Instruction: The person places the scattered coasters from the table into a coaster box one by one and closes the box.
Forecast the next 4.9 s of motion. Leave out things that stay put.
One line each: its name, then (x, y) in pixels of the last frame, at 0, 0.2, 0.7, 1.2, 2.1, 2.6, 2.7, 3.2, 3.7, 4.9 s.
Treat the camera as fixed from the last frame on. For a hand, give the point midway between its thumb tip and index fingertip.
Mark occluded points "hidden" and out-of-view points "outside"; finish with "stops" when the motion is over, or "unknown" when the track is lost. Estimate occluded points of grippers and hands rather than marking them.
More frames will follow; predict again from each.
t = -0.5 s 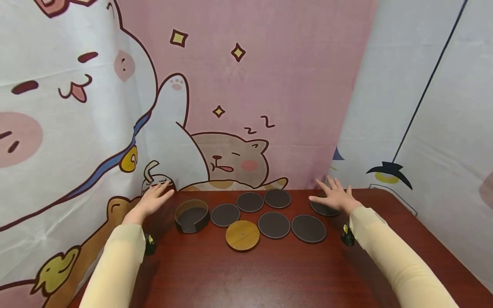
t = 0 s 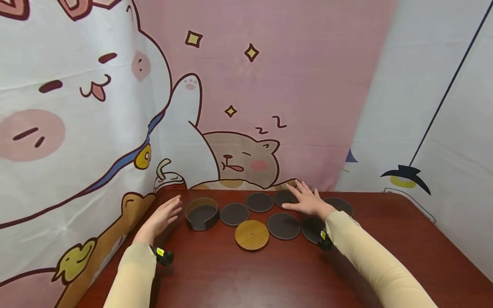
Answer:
dark round coaster: (235, 214) (235, 214) (235, 214) (235, 214) (232, 214) (235, 205) (237, 203) (243, 188) (247, 184) (227, 192)
left hand: (184, 199) (187, 202) (189, 208) (191, 211) stops
right hand: (291, 195) (277, 196) (250, 206) (239, 210) (236, 216) (238, 207) (240, 205) (247, 190) (251, 185) (230, 193)

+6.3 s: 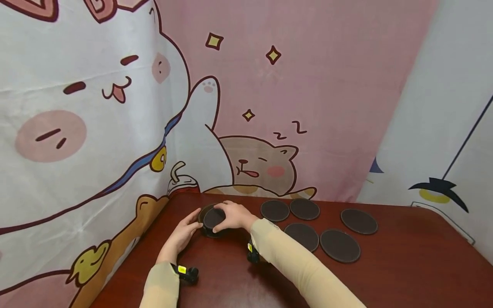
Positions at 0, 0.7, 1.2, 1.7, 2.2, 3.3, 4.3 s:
dark round coaster: (275, 210) (275, 210) (275, 210) (275, 210) (280, 210) (285, 205) (284, 206)
right hand: (218, 219) (223, 216) (253, 201) (272, 206) (275, 212) (276, 213) (276, 209)

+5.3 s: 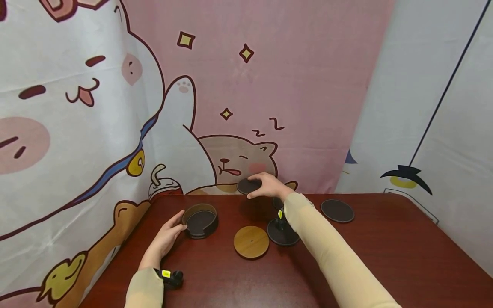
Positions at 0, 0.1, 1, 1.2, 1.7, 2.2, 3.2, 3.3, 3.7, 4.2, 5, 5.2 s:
dark round coaster: (250, 186) (249, 186) (239, 189) (233, 192) (216, 203) (205, 213) (199, 221) stops
right hand: (253, 188) (253, 188) (242, 191) (236, 194) (220, 205) (208, 214) (207, 217) (210, 215) (234, 212) (273, 223) (286, 233) (287, 235)

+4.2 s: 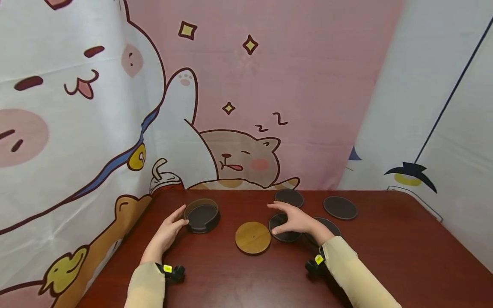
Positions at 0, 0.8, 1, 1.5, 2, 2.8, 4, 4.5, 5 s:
dark round coaster: (283, 227) (283, 227) (283, 227) (286, 226) (288, 224) (287, 219) (260, 205) (240, 204) (227, 208)
right hand: (275, 219) (288, 229) (288, 231) (289, 231) (288, 228) (288, 225) (262, 211) (244, 208) (230, 211)

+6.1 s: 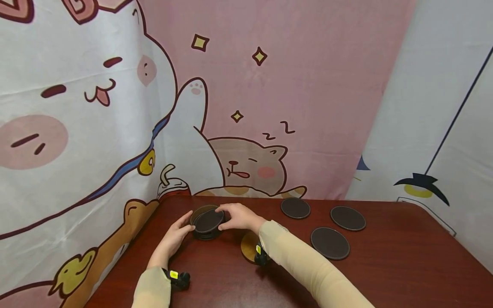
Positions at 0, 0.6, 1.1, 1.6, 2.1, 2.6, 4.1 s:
right hand: (222, 220) (223, 221) (224, 220) (256, 208) (288, 202) (294, 207) (287, 209)

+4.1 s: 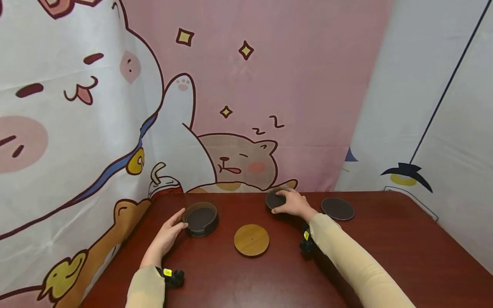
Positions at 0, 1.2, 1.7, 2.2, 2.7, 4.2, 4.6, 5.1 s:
dark round coaster: (278, 200) (268, 198) (265, 195) (259, 192) (245, 197) (212, 212) (203, 212) (199, 214)
right hand: (279, 203) (271, 199) (267, 197) (262, 196) (248, 199) (217, 216) (212, 217) (210, 218)

